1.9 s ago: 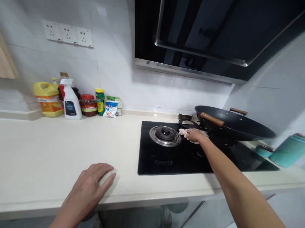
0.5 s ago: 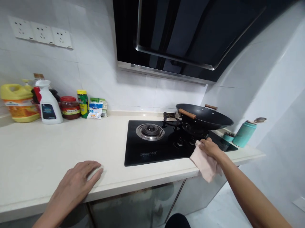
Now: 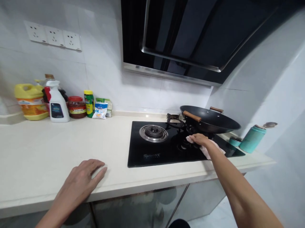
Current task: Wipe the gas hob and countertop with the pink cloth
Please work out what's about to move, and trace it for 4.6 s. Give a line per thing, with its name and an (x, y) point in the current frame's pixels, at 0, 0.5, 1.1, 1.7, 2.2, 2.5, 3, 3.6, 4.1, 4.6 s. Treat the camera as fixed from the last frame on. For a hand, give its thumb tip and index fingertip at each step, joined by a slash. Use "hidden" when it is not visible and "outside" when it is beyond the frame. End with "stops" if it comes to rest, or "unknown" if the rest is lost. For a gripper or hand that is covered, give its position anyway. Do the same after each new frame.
pink cloth: (202, 153) (194, 140) (191, 147) (195, 158) (193, 166) (160, 165) (183, 163) (212, 160) (232, 162) (187, 170)

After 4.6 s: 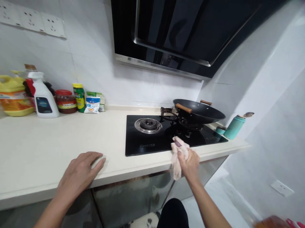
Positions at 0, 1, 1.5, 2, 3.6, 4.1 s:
pink cloth: (179, 156) (195, 152) (235, 154) hidden (141, 147) (139, 149)
right hand: (181, 152)/(183, 151) (195, 146)/(195, 144) (238, 147)/(240, 150) unknown

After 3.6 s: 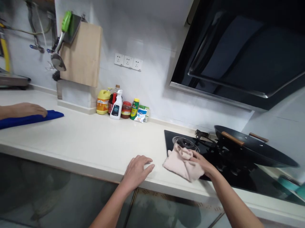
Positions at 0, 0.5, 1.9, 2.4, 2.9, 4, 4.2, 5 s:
pink cloth: (183, 163) (179, 164) (193, 143) (177, 134) (175, 144) (166, 135) (169, 141) (177, 150)
left hand: (152, 166)/(152, 164) (154, 167)/(154, 166) (171, 155)/(170, 151) (171, 155)/(169, 151) (160, 138)/(159, 141) (157, 141)/(156, 145) (157, 141)/(156, 144) (159, 143)/(157, 146)
right hand: (191, 158)/(188, 151) (183, 162)/(183, 157) (184, 135)/(183, 136) (169, 133)/(171, 135) (167, 145)/(173, 148) (161, 137)/(163, 132) (162, 144)/(163, 138) (169, 151)/(171, 146)

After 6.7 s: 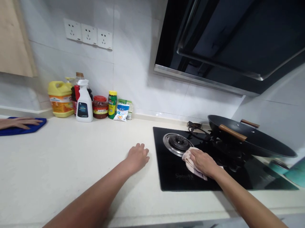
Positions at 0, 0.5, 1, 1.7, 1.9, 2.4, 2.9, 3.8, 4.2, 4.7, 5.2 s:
pink cloth: (194, 162) (194, 153) (194, 145) (185, 133) (172, 132) (159, 135) (157, 143) (153, 163) (151, 170) (186, 165) (147, 145)
left hand: (147, 156)/(145, 157) (147, 155)/(146, 157) (148, 155)/(146, 157) (148, 156)/(146, 158) (148, 156)/(146, 158) (148, 157)/(147, 158) (148, 156)/(147, 157) (149, 145)/(148, 148) (151, 144)/(150, 148) (159, 154)/(160, 152) (164, 160)/(166, 156)

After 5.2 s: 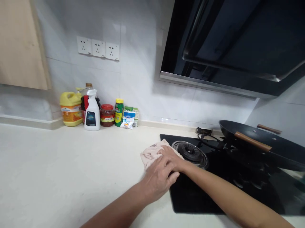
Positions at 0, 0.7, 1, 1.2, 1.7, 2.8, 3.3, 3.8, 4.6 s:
pink cloth: (155, 154) (174, 141) (180, 137) (183, 138) (197, 144) (200, 144) (206, 151) (203, 162) (190, 202)
left hand: (177, 173)/(178, 169) (175, 176)/(173, 175) (174, 174)/(173, 174) (175, 175)/(173, 176) (171, 170)/(170, 173) (169, 171)/(168, 174) (170, 172)/(169, 175) (171, 173)/(171, 175) (198, 205)/(194, 183)

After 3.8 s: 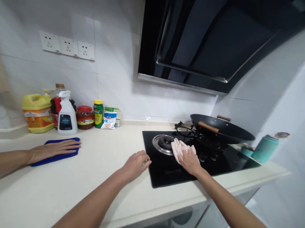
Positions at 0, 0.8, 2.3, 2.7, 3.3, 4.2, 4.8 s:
pink cloth: (178, 150) (164, 179) (189, 149) (190, 163) (242, 181) (213, 174) (154, 198)
left hand: (151, 161)/(151, 163) (169, 179)/(168, 164) (136, 192)/(133, 183) (136, 193)/(133, 184) (136, 191)/(133, 183) (137, 191)/(134, 183) (131, 187)/(133, 180)

